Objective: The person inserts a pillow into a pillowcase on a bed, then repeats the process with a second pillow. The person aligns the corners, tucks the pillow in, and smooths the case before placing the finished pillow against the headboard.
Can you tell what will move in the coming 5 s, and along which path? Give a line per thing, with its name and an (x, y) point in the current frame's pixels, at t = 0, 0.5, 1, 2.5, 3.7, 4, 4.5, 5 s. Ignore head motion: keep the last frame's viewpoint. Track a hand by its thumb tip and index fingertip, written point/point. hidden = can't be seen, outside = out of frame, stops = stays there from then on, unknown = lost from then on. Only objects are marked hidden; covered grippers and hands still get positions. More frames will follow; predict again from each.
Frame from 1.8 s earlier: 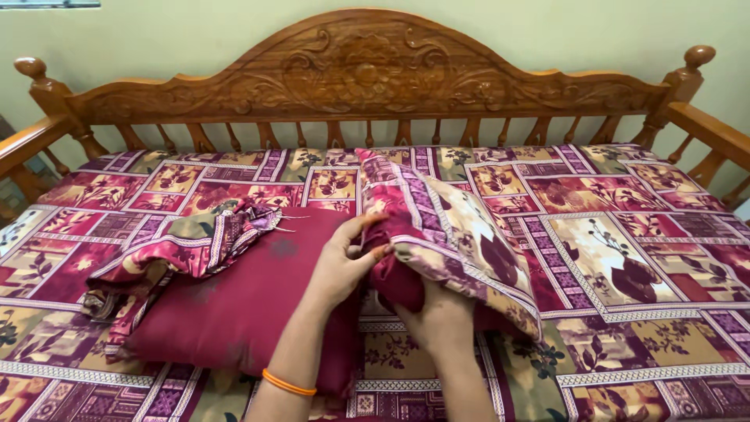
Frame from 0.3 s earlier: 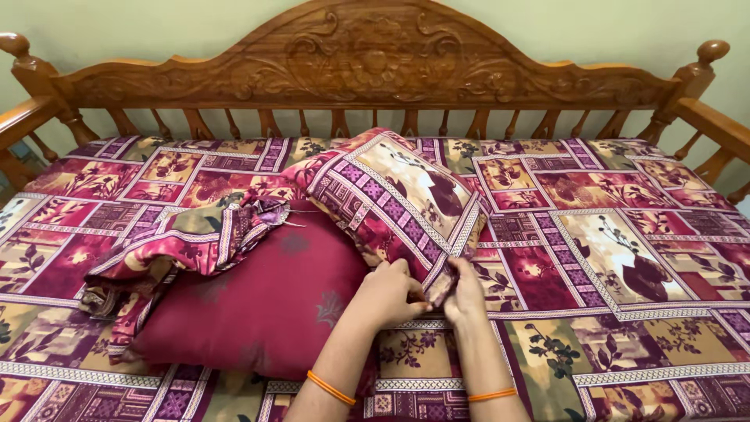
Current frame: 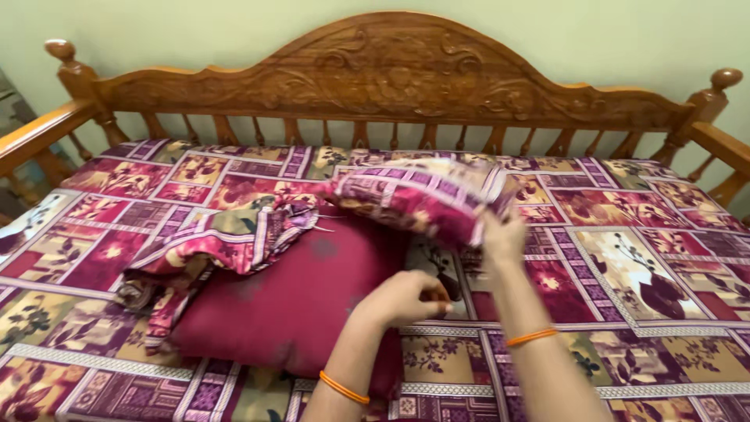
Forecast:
pillow in patterned pillowcase: (422, 199) (422, 214) (435, 234) (448, 258) (445, 182) (454, 224) (442, 254) (446, 261)
left hand: (446, 311)/(443, 302) (337, 210)/(310, 186) (416, 282)/(410, 269) (430, 277)/(438, 270) (287, 215)/(310, 177) (299, 222)/(322, 201) (330, 218)/(335, 237) (324, 279)/(318, 287)
right hand: (479, 209)/(491, 194) (496, 267)/(495, 263) (460, 320)/(468, 294) (511, 325)/(510, 316) (539, 276)/(509, 251) (530, 272)/(506, 260) (525, 310)/(547, 287) (521, 382)/(522, 377)

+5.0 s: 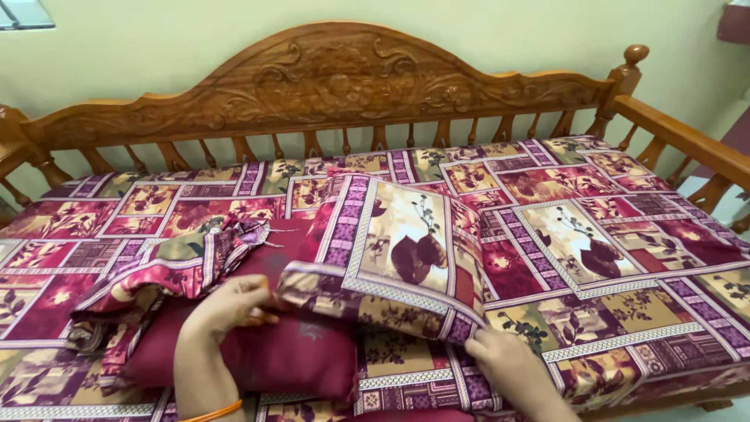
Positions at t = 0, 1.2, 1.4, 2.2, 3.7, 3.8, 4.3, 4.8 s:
pillow in patterned pillowcase: (393, 256) (395, 249) (389, 246) (395, 271) (424, 254) (413, 255) (417, 259) (410, 257)
left hand: (278, 292)/(273, 300) (348, 259)/(303, 240) (335, 283)/(302, 248) (375, 282)/(350, 235) (365, 258)/(351, 234) (400, 280)/(390, 251) (413, 314)/(415, 305) (424, 325)/(418, 313)
right hand: (475, 356)/(476, 351) (466, 272)/(468, 265) (478, 277)/(483, 254) (359, 251)/(375, 223) (399, 306)/(389, 294) (446, 279)/(437, 258) (488, 284)/(484, 277) (514, 288)/(515, 281)

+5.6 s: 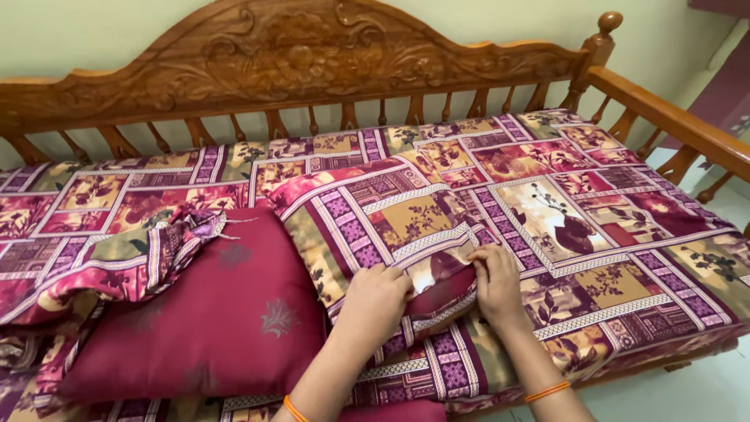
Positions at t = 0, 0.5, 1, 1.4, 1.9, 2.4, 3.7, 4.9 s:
pillow in patterned pillowcase: (381, 244) (384, 251) (369, 254) (459, 125) (417, 249) (436, 239) (434, 244) (430, 275)
left hand: (407, 294)/(405, 292) (405, 292)/(399, 280) (381, 285)/(375, 264) (290, 229)/(316, 226) (349, 252)/(329, 233) (360, 283)/(332, 257) (367, 311)/(376, 306) (365, 290)/(356, 280)
right hand: (477, 259)/(475, 255) (497, 289)/(501, 298) (444, 255)/(430, 255) (477, 161)/(491, 133) (402, 346)/(388, 272) (421, 281)/(436, 241) (367, 236)/(388, 198) (513, 253)/(525, 238)

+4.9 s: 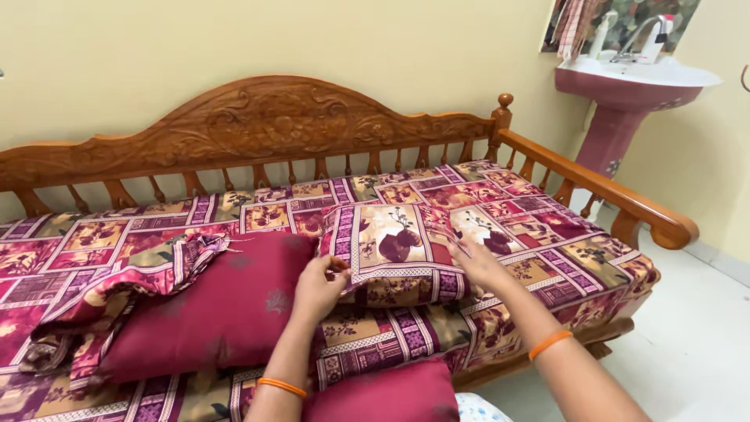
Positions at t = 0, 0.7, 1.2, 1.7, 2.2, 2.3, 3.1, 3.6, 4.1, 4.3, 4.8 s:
pillow in patterned pillowcase: (393, 250) (396, 259) (381, 231) (299, 143) (283, 159) (269, 144) stops
patterned pillowcase: (141, 275) (141, 275) (141, 275) (141, 275) (141, 275) (141, 275) (134, 265) (292, 212) (295, 262) (303, 248) (263, 242)
patterned pillowcase: (64, 349) (64, 349) (64, 349) (64, 349) (64, 349) (64, 349) (64, 349) (105, 289) (71, 291) (71, 281) (69, 251)
left hand: (349, 273)/(342, 269) (343, 250)/(330, 262) (334, 230)/(327, 228) (250, 158)/(239, 144) (249, 196)/(239, 185) (244, 204)/(234, 195) (124, 291)/(71, 291) (149, 283)/(79, 291) (74, 302)/(17, 324) (94, 269)/(36, 265) (204, 244)/(223, 236)
right hand: (449, 247)/(459, 240) (451, 238)/(462, 247) (438, 218)/(439, 221) (355, 138)/(355, 123) (332, 174)/(345, 150) (325, 194)/(334, 180) (176, 269)/(174, 253) (376, 195)/(372, 189) (279, 268)/(277, 237) (304, 238)/(308, 222) (319, 203)/(298, 209)

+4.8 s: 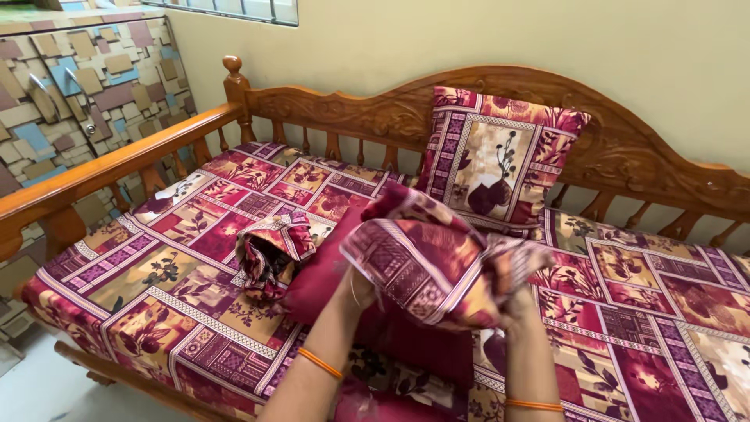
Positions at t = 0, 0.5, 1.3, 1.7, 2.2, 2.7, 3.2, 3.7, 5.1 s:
maroon satin pillow: (393, 322) (393, 322) (393, 322) (393, 322) (393, 322) (393, 322) (393, 322) (393, 322) (417, 285)
patterned pillowcase: (431, 260) (388, 269) (416, 290) (412, 273) (429, 211) (390, 284) (355, 252) (387, 236) (302, 261)
left hand: (378, 240)/(396, 239) (311, 241)/(296, 217) (343, 241)/(337, 240) (298, 194)/(302, 200) (319, 193)/(299, 164) (431, 287)/(419, 240) (294, 185)/(323, 181) (334, 182)/(363, 180) (365, 257)/(364, 240)
right hand: (519, 250)/(488, 244) (514, 260)/(504, 263) (557, 259)/(559, 245) (579, 251)/(579, 245) (532, 209)/(581, 177) (446, 246)/(445, 219) (430, 286)/(431, 270) (490, 233)/(479, 225) (452, 279)/(448, 276)

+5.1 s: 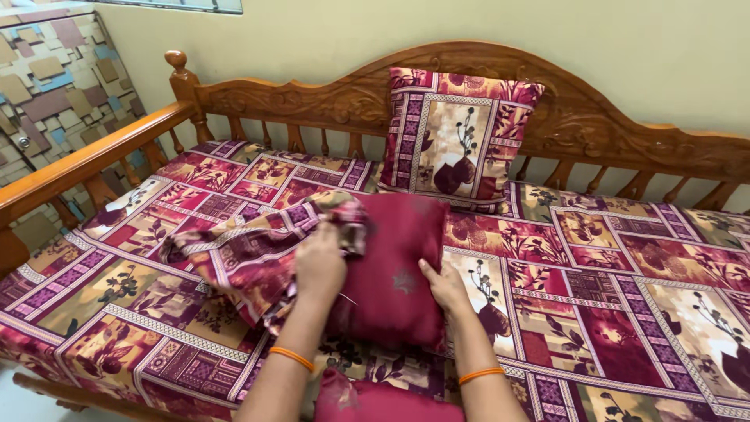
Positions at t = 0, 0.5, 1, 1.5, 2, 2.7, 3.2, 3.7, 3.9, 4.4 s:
maroon satin pillow: (387, 270) (558, 217) (558, 249) (558, 249) (558, 249) (558, 249) (558, 249) (558, 249) (558, 249) (571, 256)
patterned pillowcase: (270, 258) (267, 263) (337, 270) (363, 281) (360, 271) (395, 255) (403, 267) (370, 236) (367, 266) (377, 272)
left hand: (331, 247)/(329, 231) (331, 226)/(330, 225) (409, 294)/(402, 258) (383, 292)/(360, 285) (325, 270)/(316, 246) (288, 228)/(296, 228) (290, 260)/(299, 223) (283, 266)/(283, 236) (297, 290)/(297, 270) (376, 295)/(374, 269)
right hand: (422, 261)/(418, 258) (579, 248)/(584, 246) (440, 253)/(442, 245) (452, 283)/(459, 261) (457, 266)/(455, 258) (520, 234)/(516, 231) (504, 206)/(502, 202) (465, 243)/(463, 236) (469, 272)/(472, 263) (571, 284)/(541, 294)

